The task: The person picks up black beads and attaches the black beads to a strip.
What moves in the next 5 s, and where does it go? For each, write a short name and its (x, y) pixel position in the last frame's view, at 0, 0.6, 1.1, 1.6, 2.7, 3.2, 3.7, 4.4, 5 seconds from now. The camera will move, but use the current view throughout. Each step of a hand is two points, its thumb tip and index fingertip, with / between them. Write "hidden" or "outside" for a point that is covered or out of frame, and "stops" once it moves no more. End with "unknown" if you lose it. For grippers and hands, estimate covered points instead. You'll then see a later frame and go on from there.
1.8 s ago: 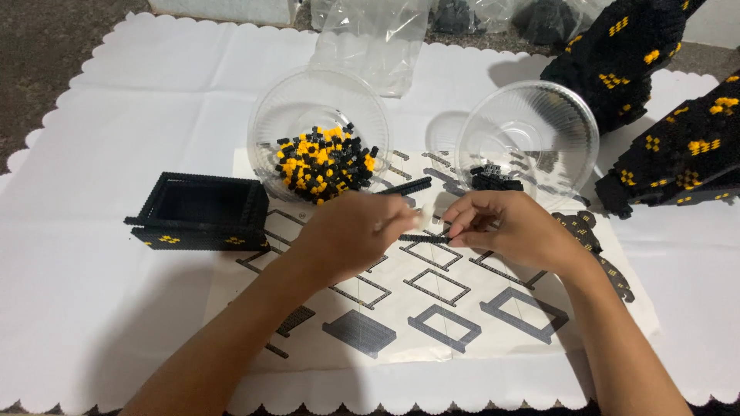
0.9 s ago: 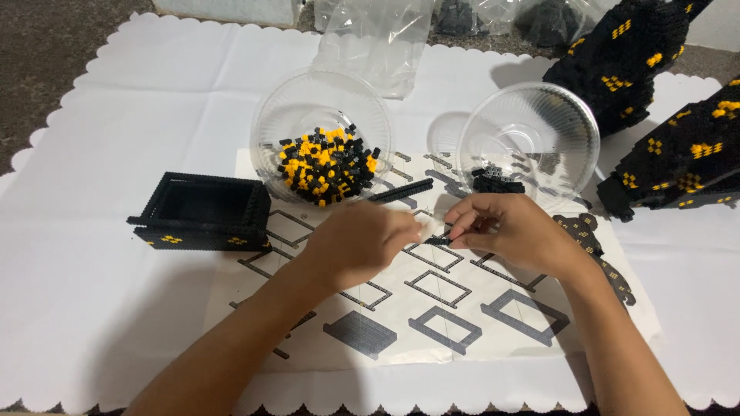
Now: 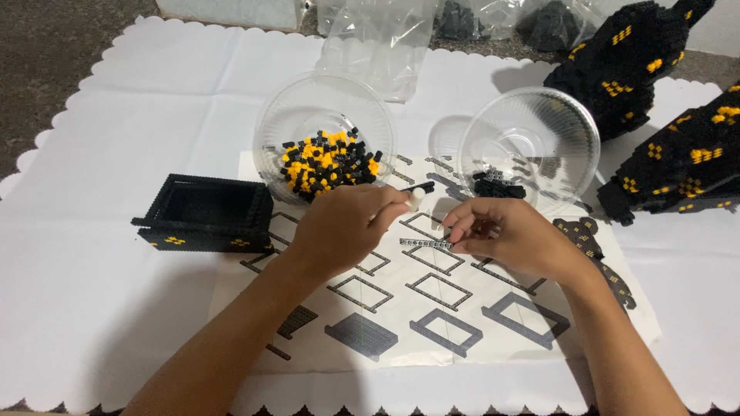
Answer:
small white plastic mallet: (410, 202) (421, 203) (430, 217) (440, 235) (402, 212) (326, 245) (264, 272) stops
small black bead piece: hidden hidden hidden hidden hidden hidden (496, 182) (447, 202) (425, 215)
left hand: (401, 200)/(404, 201) (412, 204)/(420, 205) (419, 230)/(416, 230) (438, 234)/(433, 238) (408, 217)/(412, 215) (350, 245)/(357, 240) (402, 219)/(404, 215) (415, 223)/(419, 199) (421, 214)/(426, 205)
right hand: (459, 250)/(444, 237) (456, 248)/(445, 236) (456, 252)/(443, 241) (455, 253)/(442, 236) (456, 253)/(443, 240) (504, 191)/(498, 169) (505, 195)/(498, 175) (461, 203)/(457, 175) (436, 222)/(435, 190)

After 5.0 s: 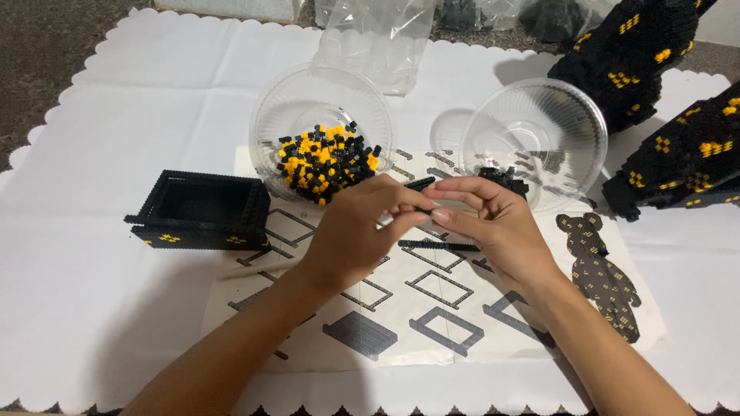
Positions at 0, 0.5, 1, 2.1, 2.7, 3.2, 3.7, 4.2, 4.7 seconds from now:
small white plastic mallet: (261, 269) (261, 269) (261, 269) (261, 269) (261, 269) (261, 269) (261, 269) (319, 257) (374, 245)
long black bead strip: (439, 245) (452, 232) (455, 236) (454, 235) (455, 236) (456, 237) (455, 237) (434, 243) (431, 246)
small black bead piece: (425, 210) (403, 186) (410, 192) (413, 203) (412, 201) (413, 204) (412, 206) hidden hidden
left hand: (422, 210)/(426, 201) (403, 194)/(407, 183) (407, 198)/(414, 187) (413, 211)/(421, 198) (417, 207)/(423, 192) (415, 210)/(420, 195) (416, 212)/(421, 202) (333, 240)/(337, 230) (365, 257)/(371, 222)
right hand: (437, 218)/(436, 185) (431, 235)/(416, 218) (442, 221)/(432, 196) (439, 228)/(429, 199) (439, 227)/(430, 202) (439, 228)/(430, 202) (442, 229)/(433, 207) (442, 252)/(430, 232) (442, 257)/(428, 232)

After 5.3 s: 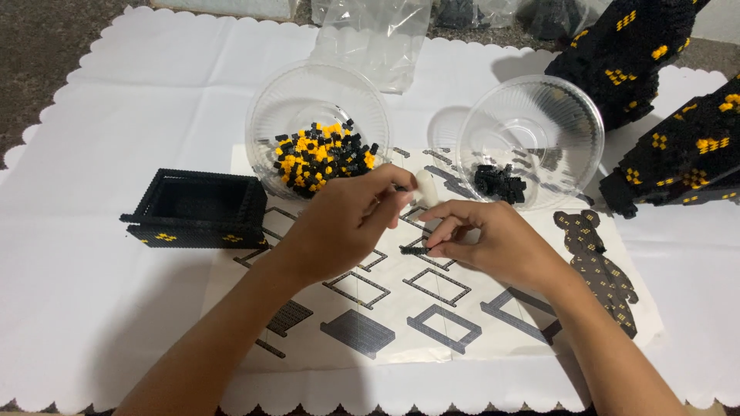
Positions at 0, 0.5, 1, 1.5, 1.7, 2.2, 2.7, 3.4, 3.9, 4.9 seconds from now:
small white plastic mallet: (417, 193) (412, 186) (414, 193) (420, 240) (416, 236) (421, 200) (434, 230) (404, 236) (422, 231) (429, 224)
long black bead strip: (424, 251) (437, 251) (440, 250) (440, 251) (439, 251) (450, 250) (450, 250) (445, 250) stops
left hand: (401, 198)/(416, 193) (392, 192)/(407, 190) (396, 199)/(403, 203) (405, 233)/(400, 250) (402, 231)/(400, 246) (406, 203)/(399, 222) (423, 228)/(420, 246) (406, 246)/(405, 253) (420, 239)/(421, 246) (422, 231)/(428, 235)
right hand: (439, 256)/(422, 230) (444, 251)/(436, 239) (453, 247)/(442, 237) (452, 252)/(443, 241) (453, 251)/(443, 243) (465, 243)/(457, 229) (472, 251)/(458, 243) (467, 251)/(455, 242) (461, 249)/(453, 241) (459, 249)/(450, 241)

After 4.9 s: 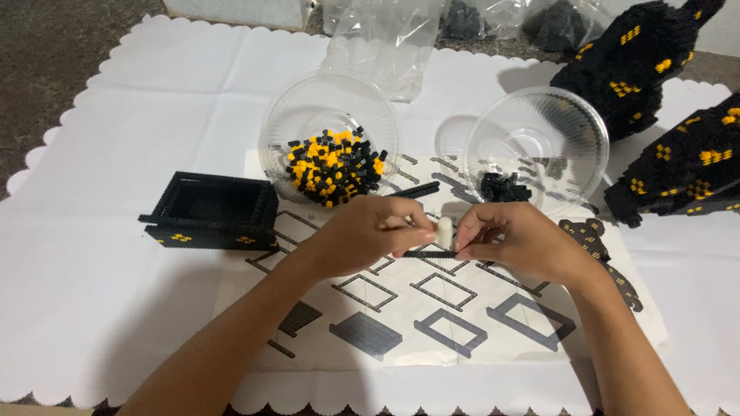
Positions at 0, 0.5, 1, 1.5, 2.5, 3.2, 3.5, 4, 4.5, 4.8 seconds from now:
small white plastic mallet: (431, 231) (425, 243) (414, 237) (385, 217) (422, 239) (385, 242) (385, 242) (385, 242) (369, 240) (348, 253)
long black bead strip: (445, 254) (444, 255) (443, 254) (442, 254) (441, 253) (429, 263) (427, 266) (420, 271) (430, 281) (429, 278)
left hand: (424, 238)/(430, 242) (411, 247)/(417, 260) (411, 245)/(415, 249) (382, 216)/(379, 222) (416, 242)/(414, 252) (382, 185)/(384, 192) (324, 140)/(333, 138) (327, 192)/(345, 189) (362, 245)/(350, 253) (345, 200)/(348, 193)
right hand: (460, 256)/(452, 248) (463, 256)/(452, 247) (458, 257)/(449, 248) (460, 255)/(450, 248) (458, 257)/(448, 250) (450, 265)/(442, 257) (435, 254)/(426, 245) (429, 274)/(427, 267) (439, 284)/(433, 278) (443, 280)/(435, 273)

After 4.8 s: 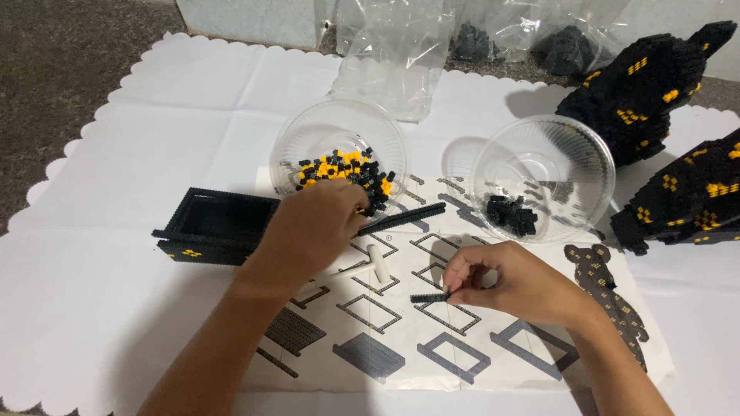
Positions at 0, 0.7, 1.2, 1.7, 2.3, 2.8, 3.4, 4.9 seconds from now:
long black bead strip: (442, 297) (444, 274) (448, 264) (480, 226) (466, 241) (484, 233) (508, 228) (504, 231)
left hand: (360, 215)/(363, 208) (360, 226)/(368, 211) (347, 212)/(367, 198) (362, 161)/(380, 166) (425, 221)/(426, 218) (414, 213)/(422, 214) (429, 226)/(437, 217) (434, 230)/(438, 216)
right hand: (456, 299)/(447, 292) (452, 281)/(445, 270) (460, 270)/(450, 257) (485, 238)/(487, 203) (474, 252)/(471, 211) (488, 235)/(473, 210) (467, 231)/(455, 215) (463, 235)/(452, 225)

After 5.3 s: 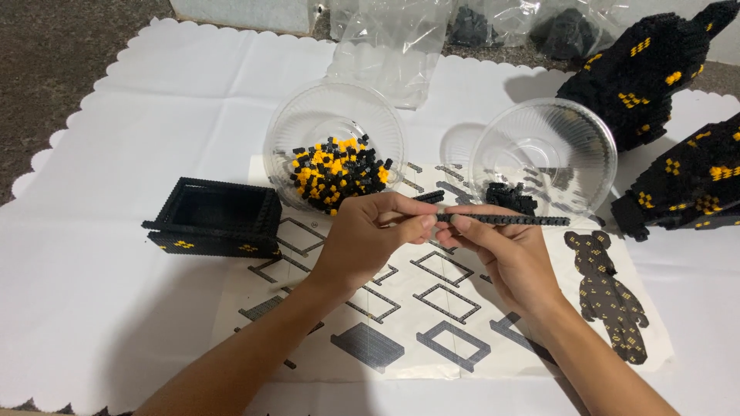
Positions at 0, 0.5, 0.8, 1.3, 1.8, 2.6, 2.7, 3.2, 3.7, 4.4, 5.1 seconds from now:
long black bead strip: (502, 220) (499, 220) (496, 216) (496, 215) (497, 214) (479, 199) (477, 198) (463, 182) (466, 179) (439, 197) (437, 199)
left hand: (433, 221)/(433, 210) (432, 221)/(430, 208) (433, 224)/(430, 210) (430, 215)/(425, 206) (432, 223)/(426, 215) (412, 200)/(408, 193) (409, 197)/(408, 190) (401, 184)/(395, 176) (396, 182)/(397, 172) (420, 201)/(420, 188) (415, 201)/(419, 183)
right hand: (457, 225)/(447, 212) (458, 223)/(446, 211) (460, 222)/(444, 215) (452, 226)/(443, 212) (454, 229)/(462, 203) (484, 204)/(478, 194) (481, 202)/(475, 193) (534, 175)/(506, 172) (543, 172)/(513, 172) (500, 190)/(478, 203) (495, 202)/(493, 197)

